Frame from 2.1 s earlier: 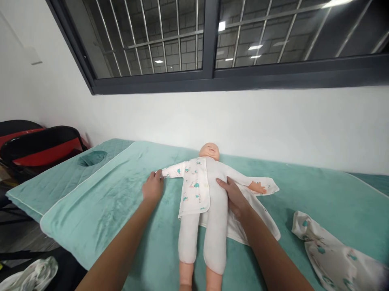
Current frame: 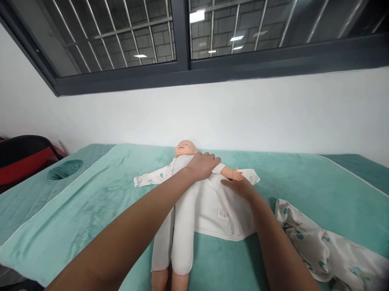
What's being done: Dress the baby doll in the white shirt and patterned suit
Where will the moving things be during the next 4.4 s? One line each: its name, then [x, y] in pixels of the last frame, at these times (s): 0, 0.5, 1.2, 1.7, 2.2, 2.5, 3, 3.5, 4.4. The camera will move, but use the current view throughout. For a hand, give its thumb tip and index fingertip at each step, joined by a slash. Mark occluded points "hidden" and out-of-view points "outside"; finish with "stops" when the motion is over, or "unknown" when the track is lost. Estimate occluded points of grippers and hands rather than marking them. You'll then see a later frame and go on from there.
baby doll: [182, 198] [178, 181] [183, 202] [183, 207] stops
white printed baby shirt: [216, 202] [218, 190] [193, 177] [185, 188] [179, 189] [174, 193] stops
left hand: [208, 168]/[215, 167] [207, 170]/[211, 163] [188, 159]/[191, 160] [174, 193]/[178, 185] [166, 219]/[168, 208] [161, 219]/[166, 218] [162, 223]/[169, 213] [165, 226]/[173, 217] [154, 212]/[159, 204]
right hand: [223, 179]/[224, 178] [234, 159]/[236, 165] [186, 200]/[180, 179] [201, 219]/[201, 201] [202, 247]/[197, 236] [191, 236]/[192, 216] [188, 235]/[181, 236] [180, 171]/[190, 170] [186, 228]/[189, 200]

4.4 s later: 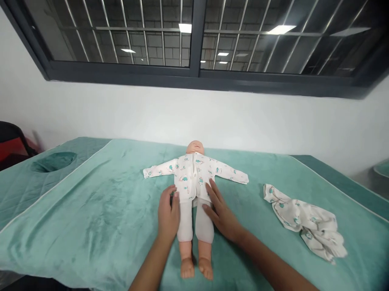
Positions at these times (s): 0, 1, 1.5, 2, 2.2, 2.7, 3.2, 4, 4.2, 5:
left hand: [176, 194]/[178, 189] [186, 200]/[186, 188] [187, 199]/[187, 191] [186, 199]/[187, 192] [186, 199]/[188, 197] [186, 199]/[190, 199] [186, 199]/[190, 199] [186, 199]/[189, 200] [186, 199]/[190, 200] [169, 183]/[171, 177]
right hand: [205, 204]/[206, 183] [219, 210]/[216, 199] [227, 204]/[224, 203] [232, 208]/[223, 194] [231, 209]/[223, 193] [229, 206]/[222, 199] [229, 208]/[226, 206] [229, 209]/[226, 207] [229, 209]/[226, 207] [237, 181]/[238, 179]

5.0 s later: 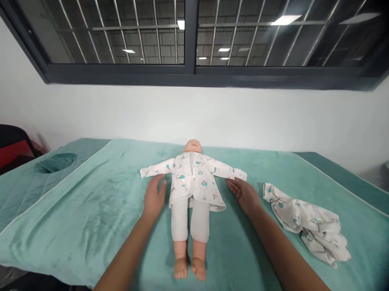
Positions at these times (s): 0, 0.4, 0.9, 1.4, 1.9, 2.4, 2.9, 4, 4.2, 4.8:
patterned baby pants: [307, 221] [307, 221] [307, 221] [307, 221] [296, 215] [232, 224] [208, 217] hidden hidden hidden
left hand: [164, 183]/[166, 177] [145, 176]/[144, 170] [136, 180]/[140, 172] [141, 180]/[143, 176] [147, 184]/[154, 180] [244, 252]/[234, 212] [189, 213]/[194, 189] [185, 209]/[186, 208] [160, 191]/[164, 194] [162, 220]/[177, 199]
right hand: [233, 180]/[235, 178] [233, 172]/[235, 169] [233, 174]/[235, 170] [232, 182]/[233, 178] [289, 213]/[294, 213] [245, 165]/[220, 168] [231, 160]/[230, 156] [187, 184]/[199, 188] [197, 265]/[199, 260] outside/[196, 283]

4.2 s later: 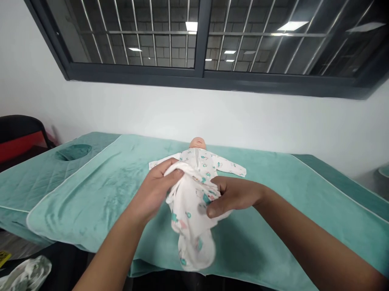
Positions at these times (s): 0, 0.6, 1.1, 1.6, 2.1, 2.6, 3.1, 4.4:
baby doll: [197, 160] [197, 160] [197, 160] [197, 160] [197, 160] [197, 160] [197, 160] [204, 180]
patterned baby pants: [193, 209] [198, 217] [201, 213] [200, 211] [206, 223] [182, 221] [205, 254] [202, 219]
left hand: [183, 167]/[184, 171] [186, 185]/[192, 176] [199, 209]/[205, 195] [198, 200]/[202, 188] [197, 203]/[204, 189] [188, 197]/[190, 189] [209, 236]/[210, 234] [204, 191]/[205, 189]
right hand: [211, 212]/[210, 215] [219, 235]/[206, 233] [208, 177]/[198, 171] [209, 175]/[196, 174] [213, 179]/[196, 178] unknown

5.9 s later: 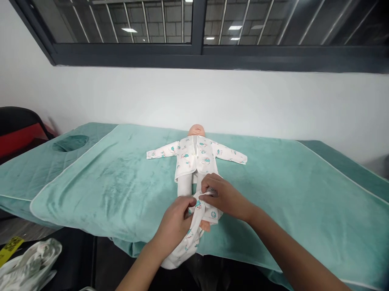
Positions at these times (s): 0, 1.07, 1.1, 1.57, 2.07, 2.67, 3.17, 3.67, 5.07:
patterned baby pants: [194, 225] [181, 211] [182, 210] [187, 208] [186, 210] [179, 206] [187, 203] [181, 217] [184, 219]
left hand: [195, 212]/[196, 211] [184, 175]/[189, 181] [185, 180]/[189, 184] [186, 174]/[186, 170] [186, 177]/[188, 174] [181, 179]/[187, 178] [179, 185]/[180, 175] [172, 211]/[169, 204] [174, 209]/[175, 203]
right hand: [202, 198]/[206, 196] [188, 186]/[186, 188] [189, 182]/[186, 184] [185, 194]/[188, 194] [183, 200]/[178, 187] [186, 202]/[180, 193] [184, 203]/[180, 196] [178, 201]/[185, 203] [181, 206]/[180, 203]

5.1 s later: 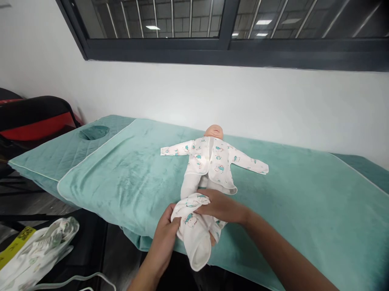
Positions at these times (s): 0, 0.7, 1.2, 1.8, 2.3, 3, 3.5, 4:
patterned baby pants: [196, 225] [194, 207] [196, 203] [197, 201] [200, 203] [200, 203] [199, 205] [198, 206]
left hand: [186, 213]/[187, 205] [182, 189]/[181, 184] [184, 189]/[186, 180] [190, 168]/[189, 170] [192, 172]/[192, 167] [165, 159]/[165, 162] [185, 178]/[187, 179] [184, 184]/[185, 182]
right hand: [194, 211]/[192, 206] [197, 199]/[192, 191] [199, 192]/[199, 188] [204, 185]/[207, 186] [219, 180]/[220, 175] [270, 186]/[272, 191] [215, 189]/[216, 196] [216, 204]/[218, 204]

